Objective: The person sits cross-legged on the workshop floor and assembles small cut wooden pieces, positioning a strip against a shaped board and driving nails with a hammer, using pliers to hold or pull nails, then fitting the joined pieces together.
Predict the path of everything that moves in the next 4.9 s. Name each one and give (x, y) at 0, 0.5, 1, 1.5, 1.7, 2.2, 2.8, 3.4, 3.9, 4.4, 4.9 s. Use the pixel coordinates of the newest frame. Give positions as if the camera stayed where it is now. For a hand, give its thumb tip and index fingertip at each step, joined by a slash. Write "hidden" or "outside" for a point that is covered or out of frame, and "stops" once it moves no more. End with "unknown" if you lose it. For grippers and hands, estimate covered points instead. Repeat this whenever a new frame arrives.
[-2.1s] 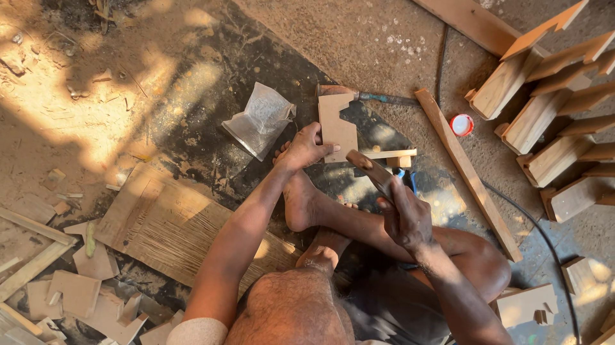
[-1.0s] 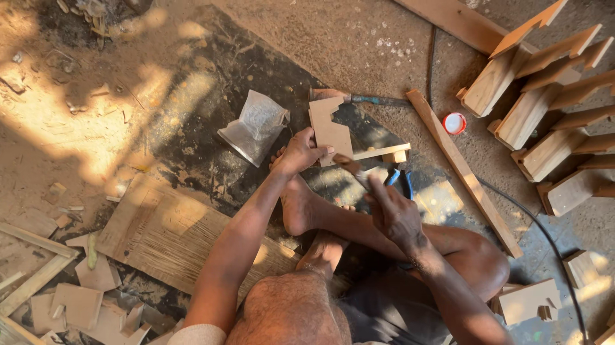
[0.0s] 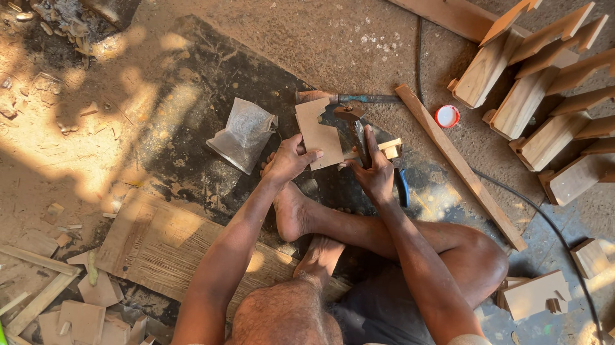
left hand: (320, 154)/(314, 142) (323, 158)/(299, 128) (322, 170)/(313, 140) (319, 170)/(314, 145) (320, 170)/(316, 144) (276, 141)/(269, 129) (268, 122)/(269, 118) (270, 123)/(269, 116) (271, 126)/(272, 113) (307, 152)/(306, 148) (324, 160)/(324, 153)

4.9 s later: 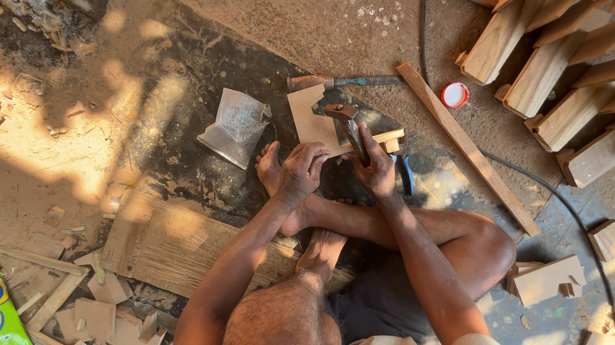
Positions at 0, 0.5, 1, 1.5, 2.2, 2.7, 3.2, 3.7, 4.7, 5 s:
hammer with wooden handle: (353, 133) (353, 133) (353, 131) (355, 133) (363, 169) (355, 169) (361, 166) (360, 167) (350, 170) (351, 171)
right hand: (347, 155)/(365, 124) (344, 156)/(365, 123) (345, 156)/(366, 123) (345, 156)/(366, 123) (368, 189)/(369, 160) (367, 190)/(365, 160) (369, 190)/(370, 161) (369, 190)/(370, 162) (364, 195)/(362, 165) (363, 194)/(363, 164)

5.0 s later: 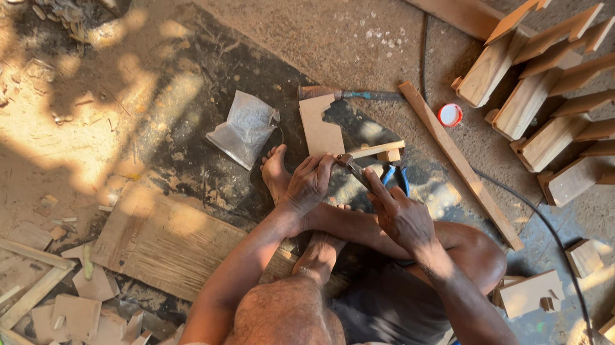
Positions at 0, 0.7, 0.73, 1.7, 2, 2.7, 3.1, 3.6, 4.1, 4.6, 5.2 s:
hammer with wooden handle: (360, 175) (352, 136) (352, 137) (361, 152) (382, 176) (379, 177) (380, 178) (359, 181) (376, 182) (414, 167) (438, 168)
left hand: (328, 165)/(330, 155) (332, 145)/(316, 131) (331, 146)/(316, 132) (331, 151)/(319, 135) (331, 151)/(319, 135) (330, 152)/(319, 137) (329, 150)/(319, 135) (329, 149)/(318, 134) (328, 149)/(318, 135) (326, 147)/(316, 138) (323, 149)/(316, 142)
right hand: (370, 198)/(373, 169) (346, 162)/(366, 128) (346, 162)/(365, 129) (361, 172)/(369, 145) (373, 194)/(382, 166) (376, 200)/(386, 176) (373, 199)/(384, 176) (367, 199)/(368, 175) (375, 197)/(388, 176) (403, 186)/(430, 163) (376, 184)/(408, 168)

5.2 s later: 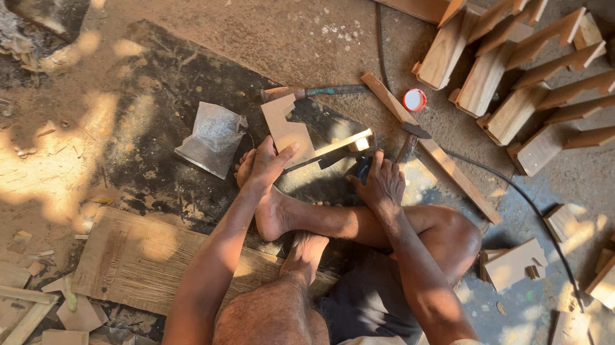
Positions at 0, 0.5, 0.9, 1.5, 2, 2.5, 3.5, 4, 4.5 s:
blue-handled pliers: (364, 167) (394, 151) (321, 171) (311, 168) (314, 169) (314, 166) (314, 165) (318, 159) (319, 161)
left hand: (296, 146)/(289, 141) (298, 144)/(292, 138) (297, 150)/(291, 141) (299, 160)/(292, 146) (301, 160)/(296, 154) (302, 160)/(294, 155) (303, 162)/(294, 158) (303, 159)/(298, 151) (303, 160)/(297, 153)
right hand: (354, 174)/(382, 154) (390, 155)/(400, 152) (329, 181)/(325, 180) (317, 177)/(311, 186) (318, 174)/(315, 187) (320, 174)/(312, 186) (316, 172)/(307, 184) (327, 164)/(318, 181) (326, 166)/(315, 182)

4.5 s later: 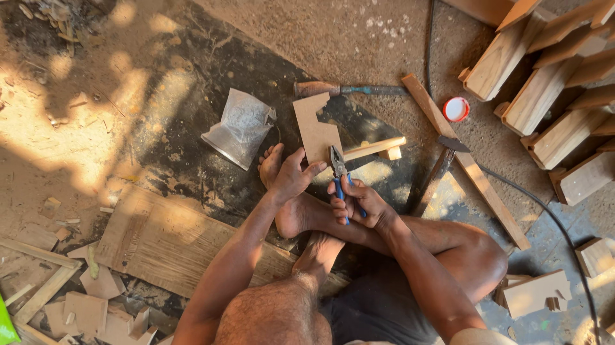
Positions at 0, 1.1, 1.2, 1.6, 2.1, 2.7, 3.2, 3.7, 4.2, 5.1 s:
hammer with wooden handle: (442, 167) (442, 167) (442, 167) (442, 163) (434, 163) (436, 161) (435, 161) (435, 162) (437, 160) (368, 181)
blue-handled pliers: (341, 175) (401, 169) stops
left hand: (324, 165)/(318, 156) (276, 135)/(269, 121) (267, 127)/(265, 119) (269, 122)/(263, 114) (271, 113)/(265, 110) (304, 146)/(309, 142) (329, 158)/(324, 145) (327, 158)/(324, 145) (327, 160)/(324, 146) (331, 161)/(327, 153)
right hand: (348, 176)/(334, 191) (401, 173)/(415, 171) (403, 174)/(416, 170) (417, 182)/(451, 166) (415, 176)/(432, 169) (421, 169)/(441, 164) (420, 171)/(440, 165) (420, 171)/(439, 166) (428, 168)/(432, 167) (372, 210)/(381, 180)

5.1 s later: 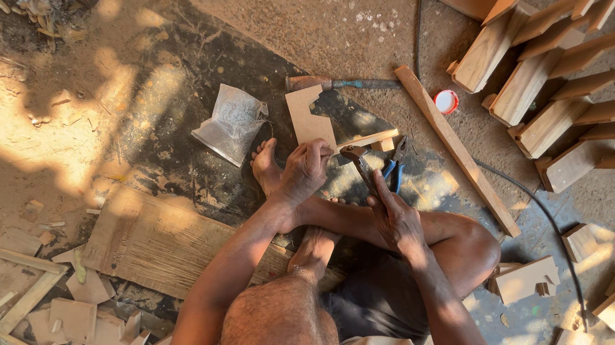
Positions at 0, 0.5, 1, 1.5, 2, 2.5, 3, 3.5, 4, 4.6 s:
hammer with wooden handle: (365, 172) (363, 169) (362, 167) (373, 169) (355, 170) (364, 170) (372, 130) (356, 123) (357, 122) (356, 165)
left hand: (328, 154)/(324, 145) (328, 154)/(323, 147) (327, 153)/(321, 143) (327, 151)/(321, 145) (326, 153)/(321, 146) (324, 154)/(320, 145) (311, 145)/(282, 130) (322, 145)/(315, 131) stops
right hand: (370, 201)/(378, 171) (368, 199)/(374, 171) (370, 197)/(376, 168) (374, 197)/(384, 170) (368, 199)/(367, 169) (371, 198)/(376, 170) (344, 164)/(387, 128) (342, 152)/(367, 120) (343, 152)/(369, 120) (371, 198)/(369, 167)

